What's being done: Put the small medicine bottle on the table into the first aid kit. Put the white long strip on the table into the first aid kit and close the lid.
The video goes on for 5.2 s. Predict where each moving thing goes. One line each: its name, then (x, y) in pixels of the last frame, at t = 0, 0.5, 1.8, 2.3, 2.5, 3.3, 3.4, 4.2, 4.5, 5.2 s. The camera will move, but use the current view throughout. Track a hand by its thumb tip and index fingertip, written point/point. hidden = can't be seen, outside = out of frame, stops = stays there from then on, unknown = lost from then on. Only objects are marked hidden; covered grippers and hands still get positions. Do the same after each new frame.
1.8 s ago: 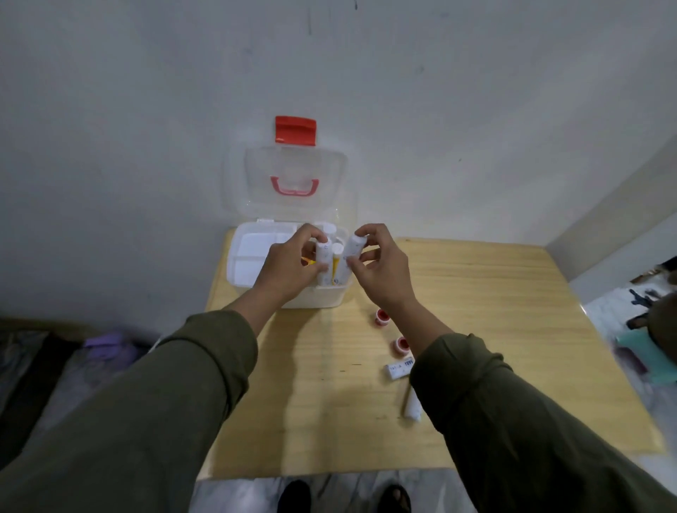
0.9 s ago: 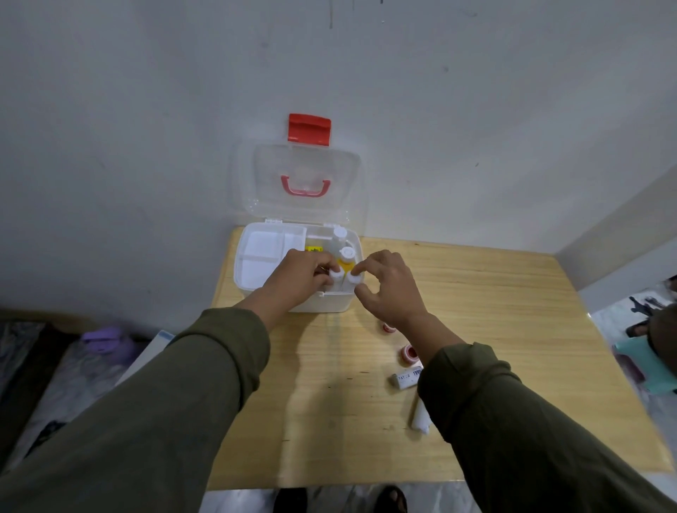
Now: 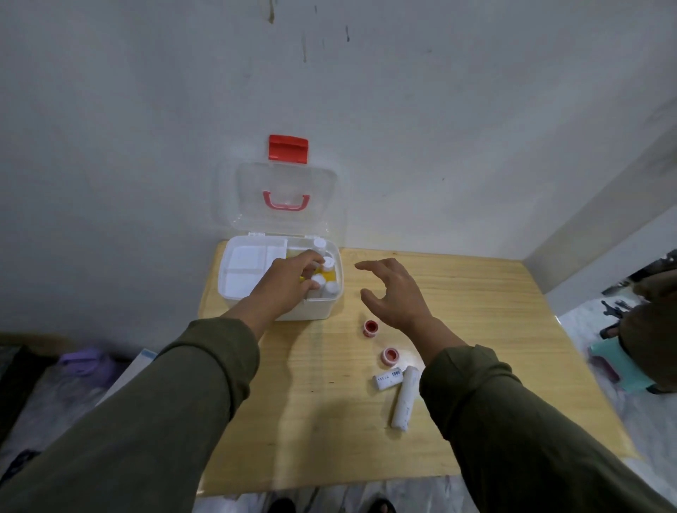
red and white tape roll: (370, 328) (370, 328) (377, 321) (387, 275) (340, 251) (237, 246) stops
red and white tape roll: (390, 356) (390, 356) (406, 337) (421, 277) (383, 259) (252, 254) (251, 256) stops
left hand: (318, 283)/(324, 263) (377, 316)/(383, 287) (387, 329)/(375, 311) (397, 288)/(387, 262) (346, 263)/(340, 237) (244, 250)/(243, 229) (244, 251)/(243, 230) (271, 247)/(274, 227) (363, 330)/(359, 306) (386, 380)/(384, 371)
right hand: (364, 290)/(357, 265) (394, 346)/(394, 317) (405, 346)/(404, 328) (418, 286)/(419, 268) (379, 268)/(381, 250) (246, 255)/(255, 244) (247, 257)/(256, 246) (335, 277)/(342, 250) (402, 357)/(412, 332) (404, 390)/(419, 392)

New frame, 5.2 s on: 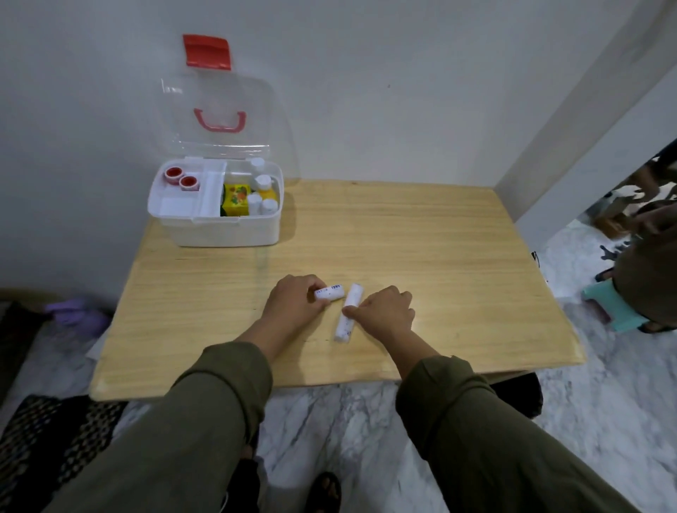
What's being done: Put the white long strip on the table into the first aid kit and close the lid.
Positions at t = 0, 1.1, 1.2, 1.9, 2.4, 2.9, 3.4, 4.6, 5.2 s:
short white labeled bandage roll: (329, 293) (149, 184) (147, 186) (167, 198) stops
long white bandage roll: (348, 312) (208, 171) (200, 168) (208, 191) stops
clear first aid kit lid with red handle and latch: (219, 114) (219, 114) (219, 114) (219, 114) (219, 114) (218, 116) (215, 115) (220, 183) (223, 180)
left hand: (328, 297)/(328, 289) (149, 191)/(148, 173) (147, 192)/(148, 176) (170, 203)/(174, 188) (169, 193)/(170, 184) (137, 67)/(135, 70) (121, 51)/(141, 78) (164, 185)/(159, 161) (168, 181)/(160, 157)
right hand: (346, 305)/(365, 310) (202, 159)/(218, 163) (193, 154)/(211, 161) (209, 171)/(219, 169) (204, 155)/(216, 130) (233, 93)/(251, 55) (248, 71)/(251, 71) (214, 210)/(228, 215) (212, 211)/(231, 170)

